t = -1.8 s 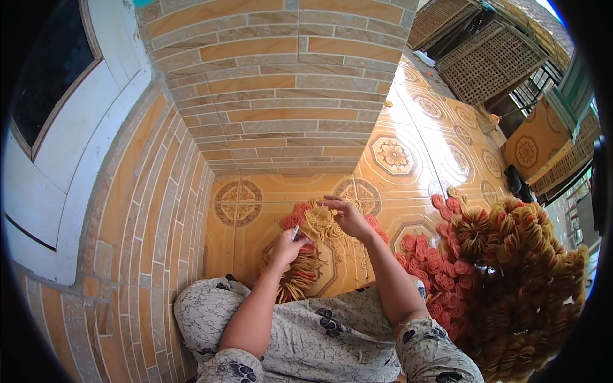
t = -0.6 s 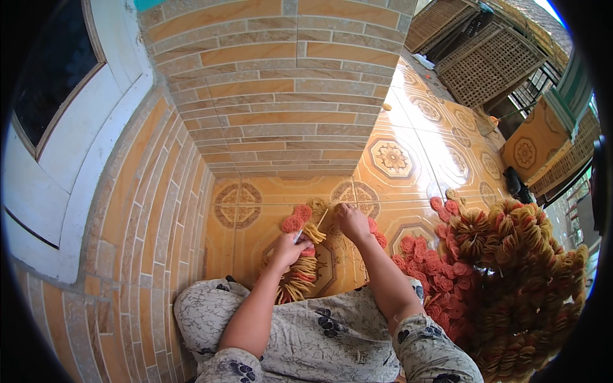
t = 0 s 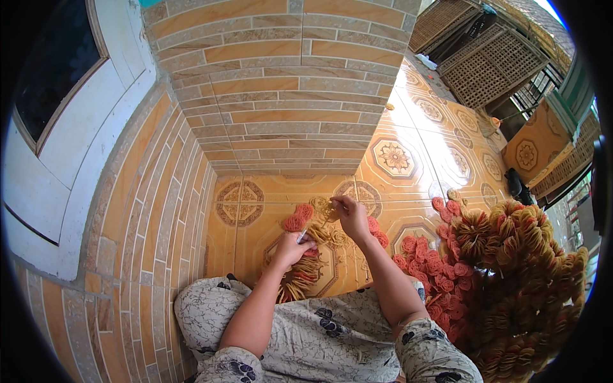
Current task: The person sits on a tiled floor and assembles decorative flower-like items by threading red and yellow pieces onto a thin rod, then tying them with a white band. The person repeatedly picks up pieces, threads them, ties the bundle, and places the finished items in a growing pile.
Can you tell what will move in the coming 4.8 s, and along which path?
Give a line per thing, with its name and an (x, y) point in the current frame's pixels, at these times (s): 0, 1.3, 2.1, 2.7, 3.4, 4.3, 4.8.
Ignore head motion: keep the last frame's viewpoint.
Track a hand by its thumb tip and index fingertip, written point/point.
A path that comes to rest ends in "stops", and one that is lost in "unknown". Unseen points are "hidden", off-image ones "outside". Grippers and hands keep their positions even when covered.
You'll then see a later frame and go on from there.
string of yellow and red crackers: (301, 269) (300, 268) (299, 266) (299, 265) (288, 263) (306, 269) (304, 268)
thin wooden threading stick: hidden (314, 212) (311, 208) (305, 206) (298, 204) hidden hidden
round yellow cracker: hidden hidden (323, 187) (311, 217) hidden hidden hidden
round yellow cracker: hidden (336, 238) (336, 238) (336, 238) (311, 230) (346, 212) (323, 222)
left hand: (314, 243)/(313, 243) (304, 237)/(304, 237) (301, 235)/(301, 235) (302, 233)/(302, 234) (286, 232)/(287, 232) (322, 245)/(322, 245) (311, 242)/(311, 242)
right hand: (335, 203)/(333, 200) (329, 206)/(332, 196) (328, 181)/(335, 176) (320, 216)/(321, 207) (308, 235)/(316, 218) (350, 207)/(345, 200) (341, 205)/(333, 201)

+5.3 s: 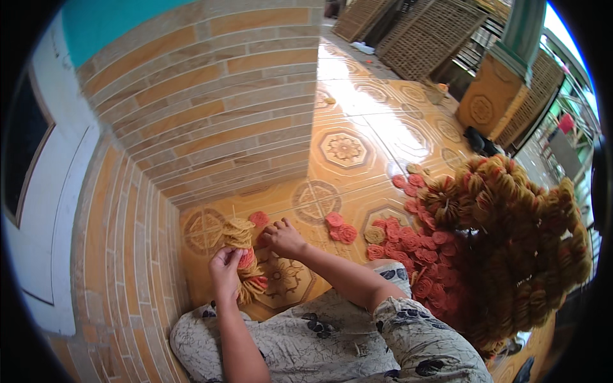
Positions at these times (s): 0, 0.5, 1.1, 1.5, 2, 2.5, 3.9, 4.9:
string of yellow and red crackers: (248, 271) (275, 269) (271, 269) (287, 271) (288, 270) (284, 272) (295, 276) (295, 272)
thin wooden threading stick: (234, 212) (267, 217) hidden hidden hidden hidden hidden hidden
round red cracker: (399, 181) (399, 181) (399, 181) (393, 184) (411, 214) hidden hidden hidden
round red cracker: hidden hidden hidden hidden hidden (392, 258) (327, 232) (311, 243)
left hand: (239, 249)/(240, 247) (266, 253)/(266, 251) (264, 254)/(264, 251) (285, 258)/(283, 256) (285, 257)/(284, 256) (282, 256)/(282, 253) (302, 267)/(304, 268) (297, 265)/(298, 261)
right hand: (271, 247)/(266, 236) (283, 214)/(285, 196) (344, 247)/(341, 239) (390, 183)/(393, 179) (409, 220)/(411, 216) (393, 262)/(397, 247) (335, 228)/(323, 223) (329, 253)/(321, 244)

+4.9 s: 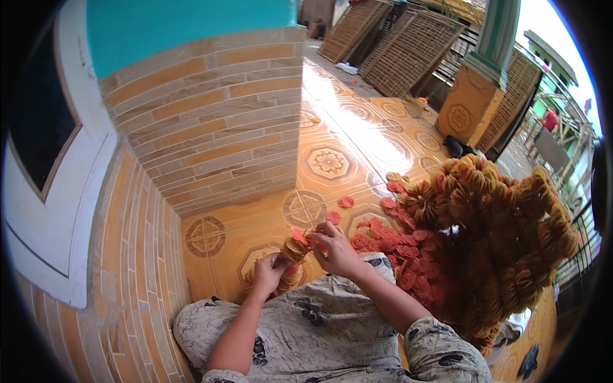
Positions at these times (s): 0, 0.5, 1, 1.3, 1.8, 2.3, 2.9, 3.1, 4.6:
string of yellow and red crackers: (287, 268) (289, 271) (292, 270) (292, 271) (307, 278) (302, 276) (305, 275) (309, 276) (277, 267)
round red cracker: hidden hidden hidden (432, 255) (333, 247) (314, 257) (315, 258) (321, 259) hidden
round red cracker: hidden hidden hidden hidden hidden hidden (404, 277) (388, 249) (286, 235)
left hand: (289, 261)/(289, 258) (290, 267)/(289, 265) (289, 268)/(288, 267) (291, 270)/(290, 269) (307, 279)/(307, 278) (302, 276)/(301, 276) (302, 278)/(302, 277) (306, 279)/(307, 277) (260, 244)/(263, 244)
right hand: (315, 244)/(309, 237) (324, 243)/(320, 234) (428, 273)/(438, 269) (431, 255)/(437, 251) (343, 246)/(340, 242) (402, 259)/(404, 255) (406, 272)/(408, 267) (394, 248)/(393, 247) (289, 226)/(295, 221)

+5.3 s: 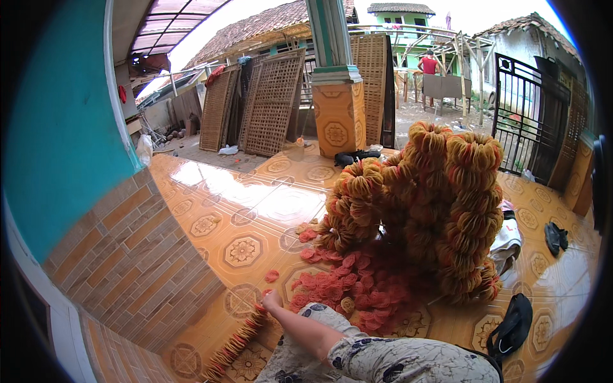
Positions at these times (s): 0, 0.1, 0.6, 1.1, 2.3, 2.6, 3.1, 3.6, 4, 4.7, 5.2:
left hand: (181, 365)/(187, 366) (182, 365)/(189, 366) (185, 371)/(192, 370) (189, 375)/(195, 372) outside/(198, 382) stops
right hand: (263, 292)/(266, 293) (262, 296)/(265, 299) (261, 296)/(268, 292) (257, 299)/(262, 298) (251, 300)/(250, 301) (262, 311)/(259, 303) (263, 307)/(256, 299) (264, 308)/(263, 306) (261, 301)/(261, 301) (268, 292)/(270, 295) (277, 307)/(275, 307)

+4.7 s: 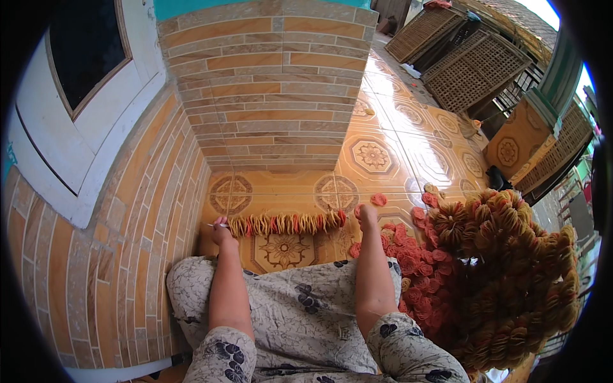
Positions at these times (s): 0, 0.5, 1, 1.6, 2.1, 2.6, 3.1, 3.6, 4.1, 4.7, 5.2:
string of yellow and red crackers: (285, 224) (285, 226) (288, 224) (288, 224) (288, 223) (287, 223) (289, 223) (288, 221) (292, 249) (292, 248) (298, 249)
thin wooden threading stick: hidden hidden hidden hidden hidden (354, 218) (361, 219) (368, 220) (374, 222) stops
left hand: (213, 221)/(219, 215) (212, 221)/(219, 215) (214, 221)/(220, 215) (213, 223)/(219, 216) (213, 225)/(219, 218) (213, 225)/(218, 218) (220, 219)/(222, 215) (237, 201)/(239, 198) (282, 222)/(284, 219) (288, 224)/(288, 222) (293, 216)/(288, 215)
right hand: (357, 206)/(355, 210) (350, 225)/(348, 223) (348, 229)/(352, 226) (355, 207)/(353, 209) (373, 208)/(375, 205) (381, 204)/(383, 202) (348, 214)/(347, 217) (335, 191)/(332, 193) (288, 224)/(286, 214) (291, 222)/(291, 222) (301, 220)/(300, 224)

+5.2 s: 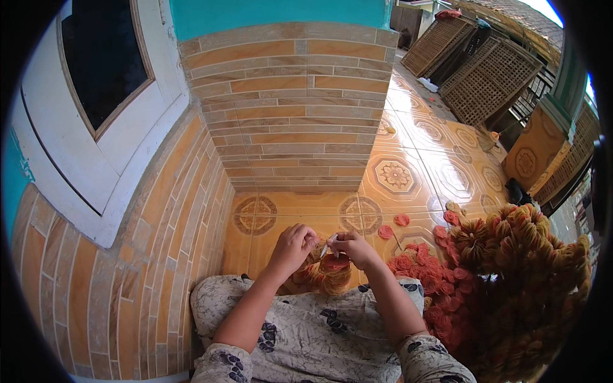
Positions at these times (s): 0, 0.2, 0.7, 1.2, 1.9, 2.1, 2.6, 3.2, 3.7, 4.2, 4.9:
string of yellow and red crackers: (323, 271) (323, 269) (329, 256) (330, 258) (312, 269) (309, 270) (309, 268) (308, 267) (307, 263) (316, 257) (308, 267)
left hand: (319, 239)/(314, 238) (324, 243)/(318, 244) (323, 264)/(317, 267) (325, 249)/(327, 250) (308, 245)/(304, 247) (306, 245)/(302, 246) (306, 250)/(304, 250) (297, 250)/(300, 248) (302, 246)/(304, 245) (300, 253)/(294, 257) (263, 244)/(296, 256)
right hand: (327, 243)/(326, 246) (328, 236)/(326, 241) (343, 238)/(347, 241) (336, 229)/(341, 233) (313, 246)/(311, 239) (314, 245)/(310, 240) (318, 252)/(318, 250) (314, 259)/(311, 250) (308, 239)/(307, 245) (337, 237)/(338, 241) (325, 268)/(336, 232)

